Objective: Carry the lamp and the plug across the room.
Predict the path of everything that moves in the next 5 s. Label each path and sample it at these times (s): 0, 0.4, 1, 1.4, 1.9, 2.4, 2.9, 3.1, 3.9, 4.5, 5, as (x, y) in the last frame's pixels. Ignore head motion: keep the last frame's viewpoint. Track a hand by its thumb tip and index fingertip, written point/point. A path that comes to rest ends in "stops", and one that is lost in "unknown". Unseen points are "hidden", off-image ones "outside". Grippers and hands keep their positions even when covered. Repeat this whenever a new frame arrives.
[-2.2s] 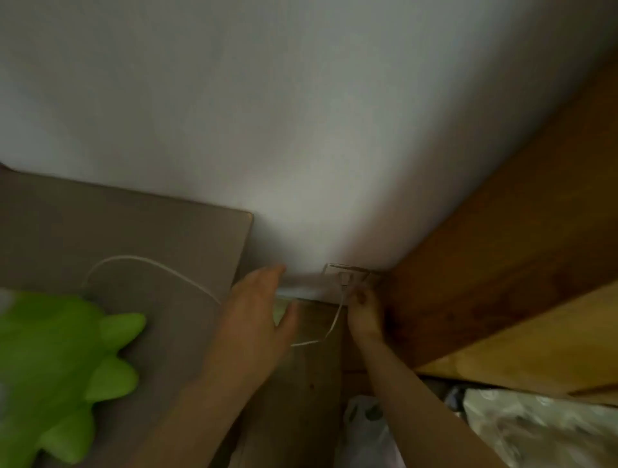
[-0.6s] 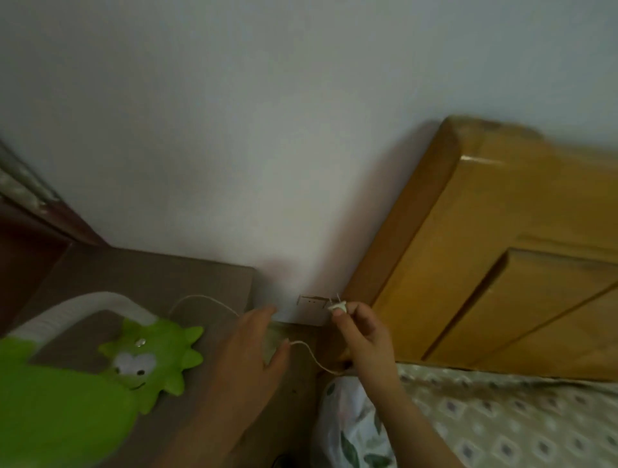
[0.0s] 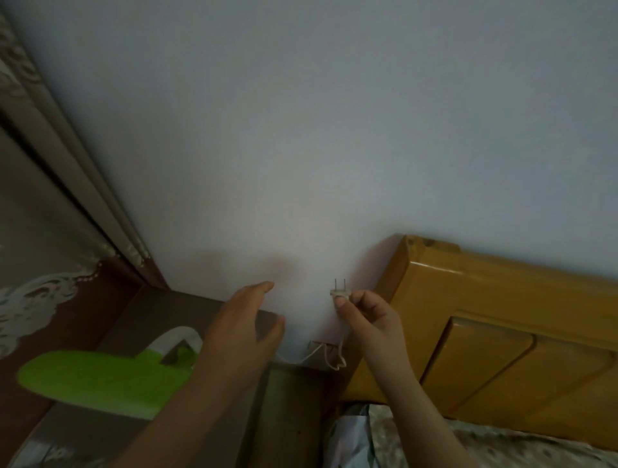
green desk lamp: (154, 371) (154, 371) (154, 371) (201, 397) (197, 407) (163, 453) outside outside hidden hidden hidden
white two-prong lamp plug: (341, 294) (288, 276) (222, 287) (226, 310) (245, 345) (230, 388) outside outside hidden hidden hidden
left hand: (284, 317)/(276, 281) (211, 315)/(201, 287) (151, 312)/(145, 290) (182, 347)/(175, 328) (168, 372)/(175, 344) outside/(122, 415) outside outside unknown
right hand: (339, 300)/(339, 313) (287, 281)/(292, 299) (223, 292)/(220, 307) (220, 312)/(231, 329) (243, 349)/(243, 360) (225, 391)/(236, 406) outside outside unknown

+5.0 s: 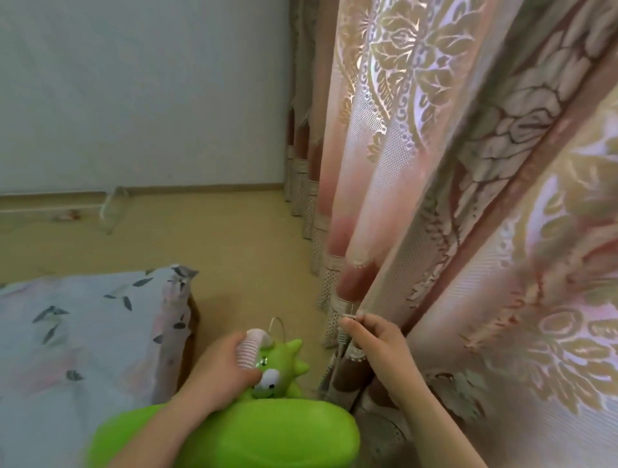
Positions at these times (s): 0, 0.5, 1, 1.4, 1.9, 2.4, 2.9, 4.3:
green desk lamp: (263, 398) (240, 236) (253, 165) (247, 143) (211, 115) (178, 103) (130, 93) outside
white two-prong lamp plug: (350, 319) (295, 196) (287, 135) (274, 118) (233, 90) (190, 75) (128, 72) outside
left hand: (263, 376)/(255, 344) (248, 219)/(241, 207) (251, 165)/(249, 146) (243, 142)/(242, 130) (206, 108)/(204, 107) (173, 97)/(157, 93) (123, 90)/(103, 94) outside
right hand: (342, 319)/(349, 341) (292, 196)/(295, 207) (284, 131)/(290, 146) (272, 114)/(277, 129) (231, 85)/(241, 101) (188, 71)/(196, 85) (127, 67)/(133, 82) outside

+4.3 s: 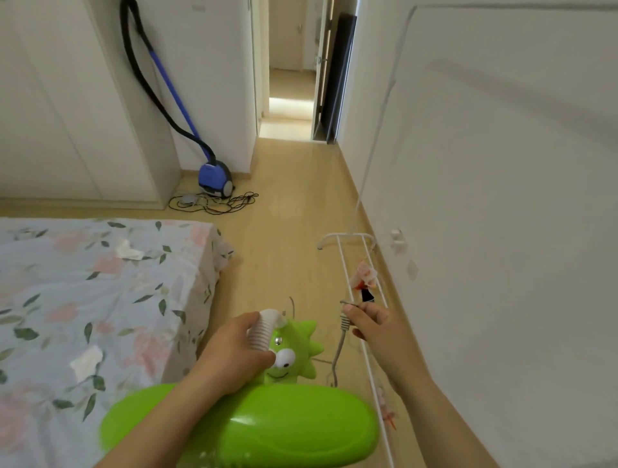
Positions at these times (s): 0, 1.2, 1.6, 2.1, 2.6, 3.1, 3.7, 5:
green desk lamp: (274, 383) (270, 167) (267, 141) (239, 121) (208, 110) (172, 104) (98, 102) outside
white two-prong lamp plug: (348, 308) (298, 133) (287, 112) (255, 94) (218, 84) (171, 79) (94, 72) outside
left hand: (274, 353)/(259, 308) (269, 155)/(259, 147) (264, 131)/(253, 124) (237, 113)/(227, 109) (203, 102)/(191, 99) (165, 97)/(148, 97) (90, 93)/(72, 97) outside
right hand: (345, 305)/(341, 317) (296, 130)/(297, 141) (285, 111)/(285, 116) (253, 91)/(254, 100) (216, 84)/(218, 89) (169, 78)/(171, 84) (93, 72)/(95, 76) outside

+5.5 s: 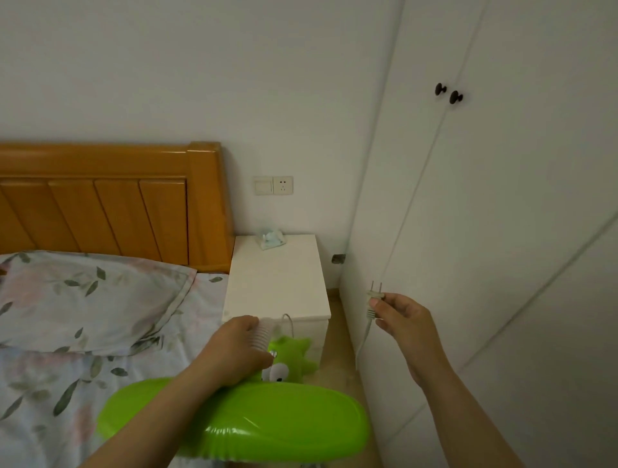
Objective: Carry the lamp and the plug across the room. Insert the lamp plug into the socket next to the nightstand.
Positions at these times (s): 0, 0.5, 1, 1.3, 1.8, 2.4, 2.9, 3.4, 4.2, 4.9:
green desk lamp: (268, 386) (278, 309) (276, 278) (270, 265) (274, 268) (278, 275) (279, 275) (278, 274) (274, 270) (274, 270)
white two-prong lamp plug: (375, 296) (357, 183) (335, 153) (319, 121) (311, 139) (309, 156) (308, 158) (307, 159) (286, 179) (281, 183)
left hand: (275, 357)/(259, 315) (289, 259)/(272, 238) (284, 225)/(271, 213) (274, 210)/(264, 201) (275, 213)/(268, 209) (280, 219)/(272, 216) (282, 219)/(273, 217) (281, 216)/(271, 216) (256, 171)/(255, 165) (247, 174)/(246, 170)
right hand: (371, 301)/(366, 302) (355, 185)/(354, 187) (334, 154)/(332, 153) (319, 122)/(318, 120) (311, 141)/(310, 140) (309, 157)/(307, 158) (309, 159)/(307, 159) (308, 160)/(306, 160) (286, 179)/(285, 183) (281, 184)/(280, 186)

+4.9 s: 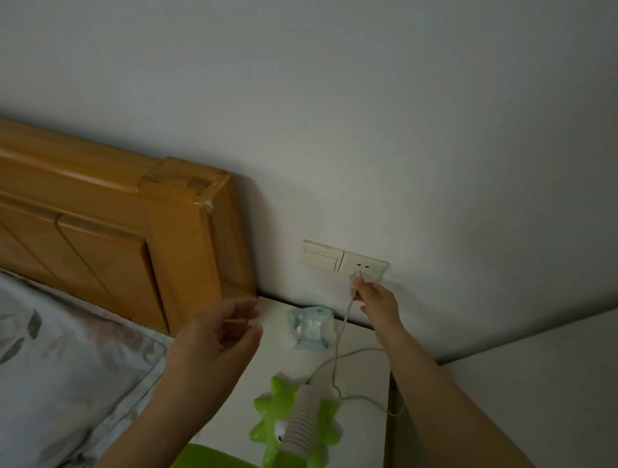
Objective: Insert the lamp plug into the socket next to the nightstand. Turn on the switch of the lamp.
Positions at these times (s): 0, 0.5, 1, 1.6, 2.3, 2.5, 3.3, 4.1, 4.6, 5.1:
left hand: (258, 328)/(261, 305) (261, 330)/(263, 307) (264, 320)/(270, 300) (266, 316)/(272, 296) (272, 311)/(278, 291) (271, 313)/(276, 292) (272, 331)/(278, 308) (263, 467)/(277, 418) outside outside
right hand: (356, 280)/(352, 289) (361, 273)/(356, 281) (362, 273)/(355, 275) (365, 272)/(356, 278) (365, 269)/(355, 271) (364, 268)/(355, 269) (366, 274)/(362, 290) (458, 429)/(452, 399) outside outside

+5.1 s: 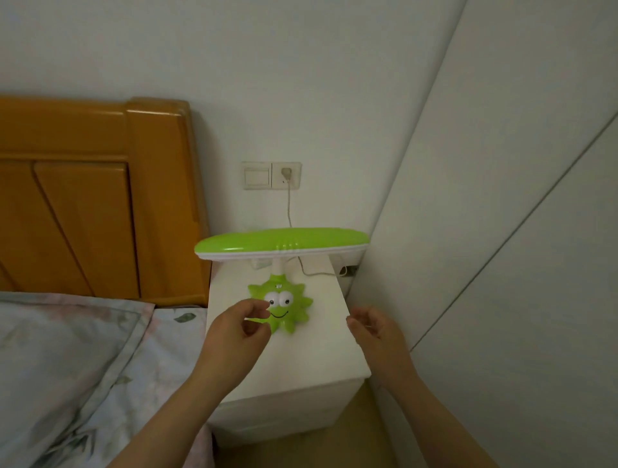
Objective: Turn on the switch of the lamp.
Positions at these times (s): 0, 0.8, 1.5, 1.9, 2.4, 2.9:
left hand: (266, 324)/(273, 306) outside/(182, 440) (232, 340)/(239, 323) (235, 327)/(242, 311) (237, 322)/(243, 307) (232, 323)/(239, 311)
right hand: (349, 317)/(348, 308) (270, 448)/(275, 426) (278, 313)/(287, 300) (267, 295)/(278, 290) (264, 297)/(278, 288) (268, 301)/(283, 283)

